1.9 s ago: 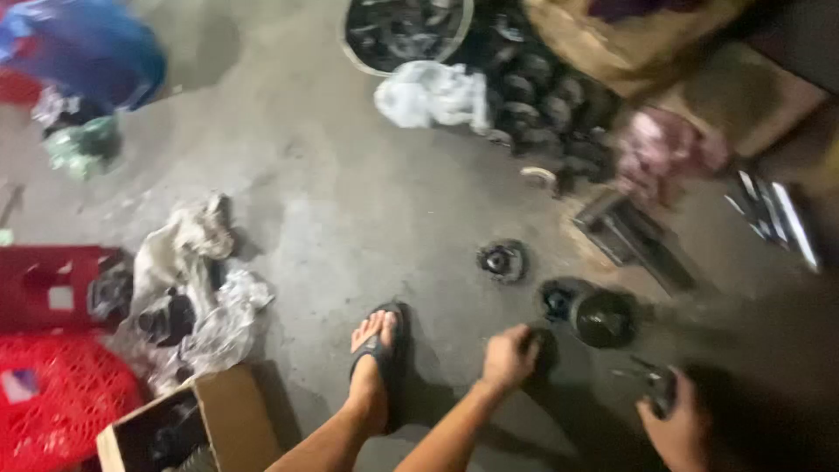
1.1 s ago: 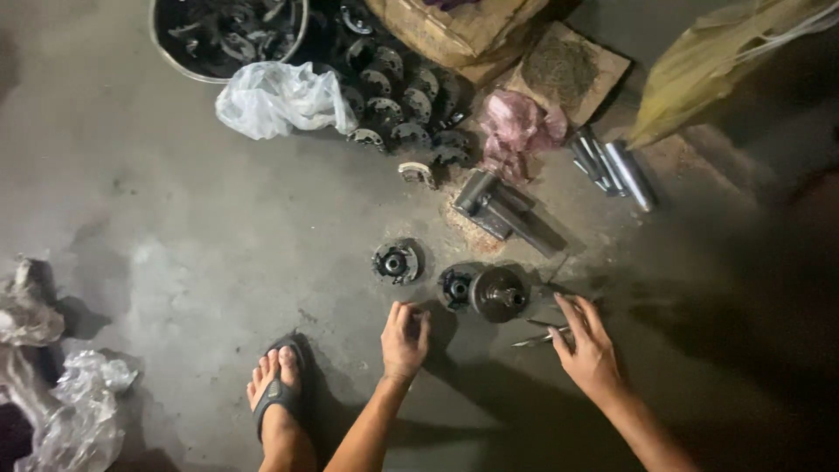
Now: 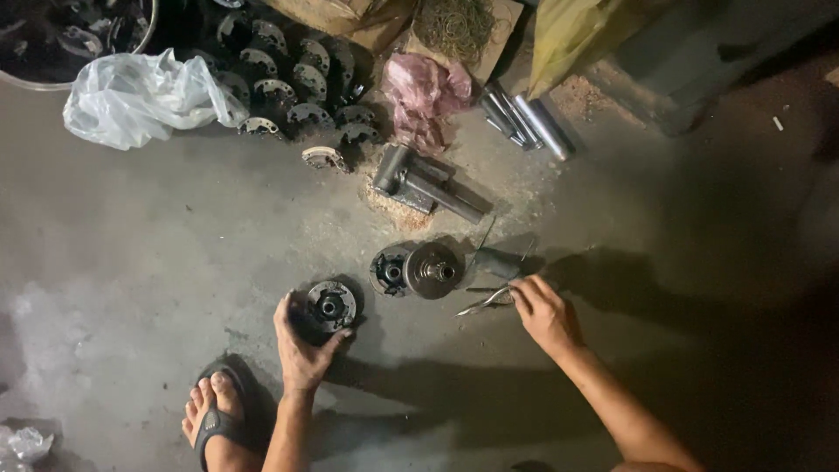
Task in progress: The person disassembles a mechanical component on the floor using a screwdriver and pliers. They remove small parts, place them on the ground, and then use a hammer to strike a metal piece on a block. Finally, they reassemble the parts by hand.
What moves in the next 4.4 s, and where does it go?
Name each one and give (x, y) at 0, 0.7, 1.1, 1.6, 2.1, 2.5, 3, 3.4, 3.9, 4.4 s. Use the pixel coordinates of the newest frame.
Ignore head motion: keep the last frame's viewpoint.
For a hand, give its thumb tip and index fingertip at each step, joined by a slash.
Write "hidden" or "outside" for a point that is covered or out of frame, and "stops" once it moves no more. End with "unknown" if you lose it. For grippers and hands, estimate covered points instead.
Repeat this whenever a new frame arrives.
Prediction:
round clutch shoe assembly: (330, 307) (314, 314) (318, 311) (301, 324) (289, 334) (291, 336) (293, 334) (299, 331) (301, 331) (307, 331)
silver pliers: (489, 303) (452, 354) (456, 372) stops
thin dark metal pick: (485, 290) (485, 290) (485, 290) (476, 297) (389, 345) (376, 338) (362, 326) (356, 326) (355, 320) (359, 329)
black pliers: (522, 314) (515, 332) (520, 330) (526, 327) stops
left hand: (347, 332)/(290, 295) (336, 335)/(289, 307) (340, 337)/(295, 307) (337, 339)/(306, 288) (349, 352)/(294, 298) (346, 348)/(303, 295) stops
right hand: (514, 295)/(516, 285) (456, 362)/(458, 343) (501, 299)/(505, 290) (489, 301)/(492, 297) (415, 331)/(403, 352) (383, 342)/(380, 330) (377, 327)/(367, 314) (366, 328)/(360, 327) (369, 325)/(375, 325) (358, 334)/(357, 324)

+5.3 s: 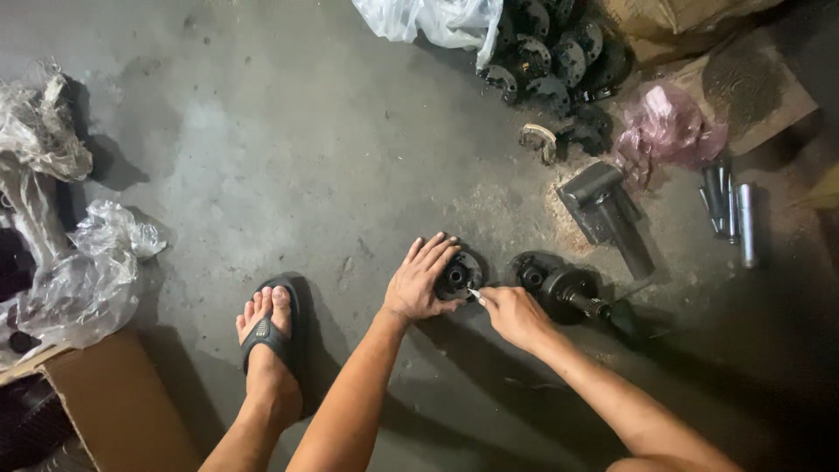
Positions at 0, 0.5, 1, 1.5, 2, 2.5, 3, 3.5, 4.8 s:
round clutch shoe assembly: (456, 277) (454, 276) (452, 275) (457, 269) (463, 270) (477, 274) (455, 271) (461, 285) (453, 290)
gray-handled screwdriver tool: (621, 317) (621, 317) (621, 317) (621, 317) (621, 317) (639, 325) (588, 392) (509, 360) (480, 333)
thin dark metal pick: (478, 296) (476, 296) (481, 295) (520, 368) (552, 363) (575, 384) stops
left hand: (456, 307)/(455, 244) (453, 307)/(455, 245) (457, 304)/(443, 247) (461, 300)/(455, 242) (468, 301)/(459, 245) (460, 303)/(433, 239) (453, 306)/(462, 242) (472, 324)/(459, 245) (465, 320)/(457, 254)
right hand: (482, 299)/(484, 298) (478, 299)/(476, 295) (487, 303)/(487, 294) (532, 389)/(532, 365) (562, 375)/(570, 361) (659, 331)/(659, 331) (598, 350)/(574, 343) (501, 313)/(500, 316) (475, 298)/(482, 300)

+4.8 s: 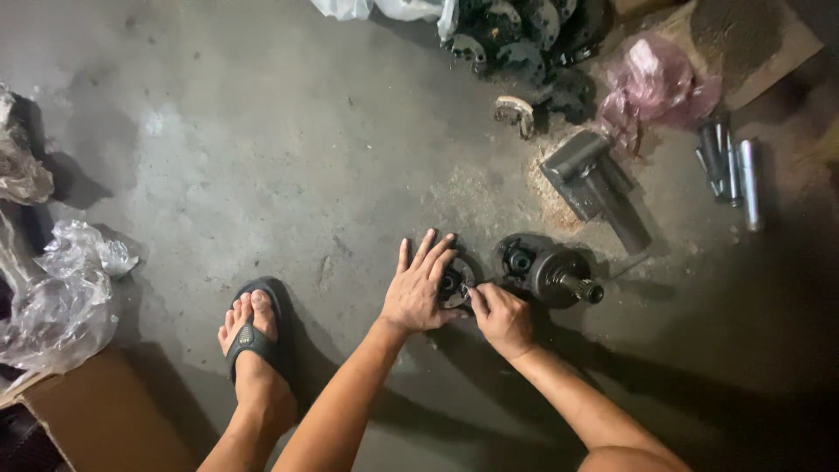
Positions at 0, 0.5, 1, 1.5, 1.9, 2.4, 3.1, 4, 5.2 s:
round clutch shoe assembly: (450, 283) (452, 281) (446, 272) (445, 270) (447, 277) (450, 277) (442, 277) (431, 268) (446, 261)
gray-handled screwdriver tool: (480, 325) (486, 332) (496, 342) (495, 346) (486, 316) (480, 311) (478, 332) (460, 321) (486, 308)
left hand: (463, 313)/(450, 247) (465, 312)/(456, 250) (471, 298)/(437, 241) (449, 306)/(423, 236) (463, 313)/(441, 233) (458, 310)/(451, 245) (452, 307)/(446, 245) (441, 301)/(435, 240) (450, 292)/(438, 229)
right hand: (473, 290)/(480, 291) (479, 291)/(478, 304) (486, 296)/(489, 297) (485, 304)/(483, 296) (477, 297)/(476, 287) (472, 296)/(479, 299) (468, 288)/(466, 303) (453, 281)/(454, 298) (477, 289)/(476, 282)

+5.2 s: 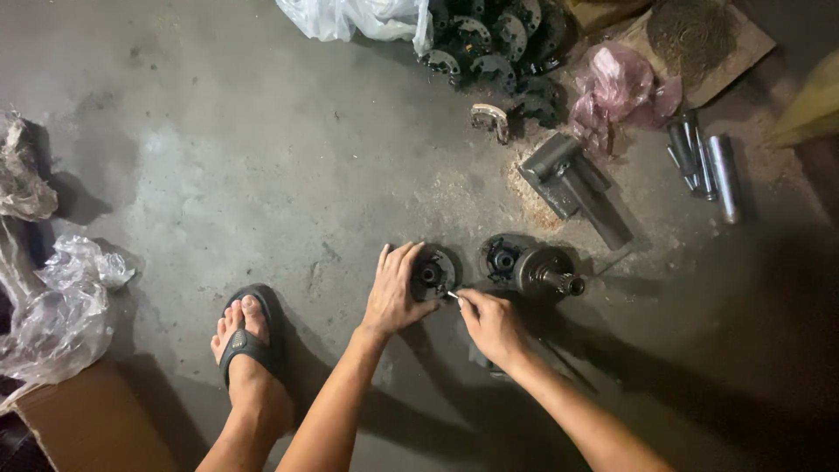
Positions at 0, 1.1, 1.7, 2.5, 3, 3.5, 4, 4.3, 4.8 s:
round clutch shoe assembly: (431, 274) (430, 278) (431, 278) (447, 283) (446, 286) stops
gray-handled screwdriver tool: (472, 319) (458, 335) (467, 337) (480, 323) (474, 338) (478, 332) (496, 354) (486, 355) (483, 356)
left hand: (436, 304)/(421, 243) (450, 304)/(422, 244) (447, 303)/(422, 244) (471, 304)/(428, 259) (467, 299)/(429, 261) (461, 304)/(426, 261) (457, 316)/(435, 258) stops
right hand: (462, 300)/(461, 293) (453, 295)/(454, 294) (454, 291)/(455, 303) (477, 292)/(480, 294) (473, 288)/(476, 299) (470, 295)/(473, 301) (477, 307)/(476, 306) (467, 307)/(467, 306) (465, 305)/(465, 306)

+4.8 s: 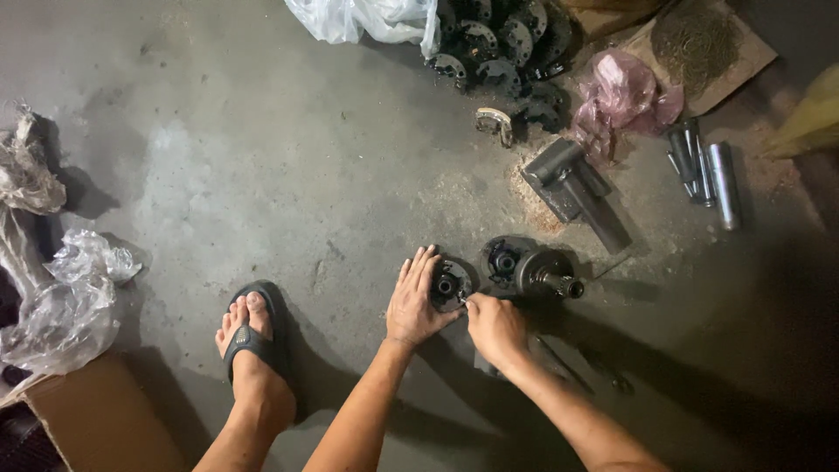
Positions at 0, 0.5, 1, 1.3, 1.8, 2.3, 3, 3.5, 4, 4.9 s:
round clutch shoe assembly: (447, 286) (446, 287) (446, 285) (448, 286) (453, 283) (457, 285) (459, 301) (464, 305) (456, 310) (455, 314)
gray-handled screwdriver tool: (484, 351) (493, 347) (493, 343) (494, 329) (512, 370) (644, 364) (634, 368) (641, 381) (548, 348) (496, 319)
left hand: (459, 312)/(436, 254) (456, 314)/(434, 255) (459, 315)/(436, 256) (464, 313)/(438, 256) (466, 313)/(442, 251) (473, 311)/(453, 254) (480, 322)/(445, 277) (438, 287)/(431, 273) (466, 311)/(455, 275) (464, 309)/(456, 284)
right hand: (466, 301)/(466, 302) (469, 301)/(470, 302) (469, 301)/(469, 310) (468, 301)/(469, 312) (499, 332)/(500, 330) (632, 354)/(646, 346) (556, 364)/(567, 357) (634, 394)/(643, 353) (531, 351)/(536, 343) (485, 314)/(479, 304)

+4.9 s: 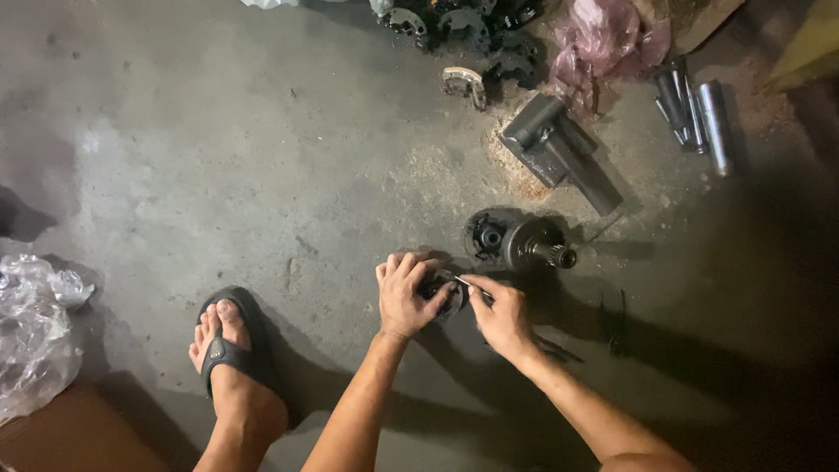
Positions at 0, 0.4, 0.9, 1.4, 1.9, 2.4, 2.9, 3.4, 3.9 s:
gray-handled screwdriver tool: (484, 294) (468, 292) (465, 287) (461, 283) (491, 291) (501, 285) (485, 289) stops
left hand: (450, 288)/(439, 263) (446, 286)/(445, 273) (443, 286)/(447, 275) (443, 282)/(447, 271) (418, 238)/(420, 223) (466, 316)/(426, 269) (455, 331)/(414, 262) (451, 293)/(443, 254) (452, 287)/(437, 264)
right hand: (471, 289)/(464, 279) (463, 291)/(457, 276) (474, 295)/(457, 272) (474, 294)/(458, 275) (480, 292)/(479, 281) (484, 285)/(481, 273) (472, 287)/(466, 274) stops

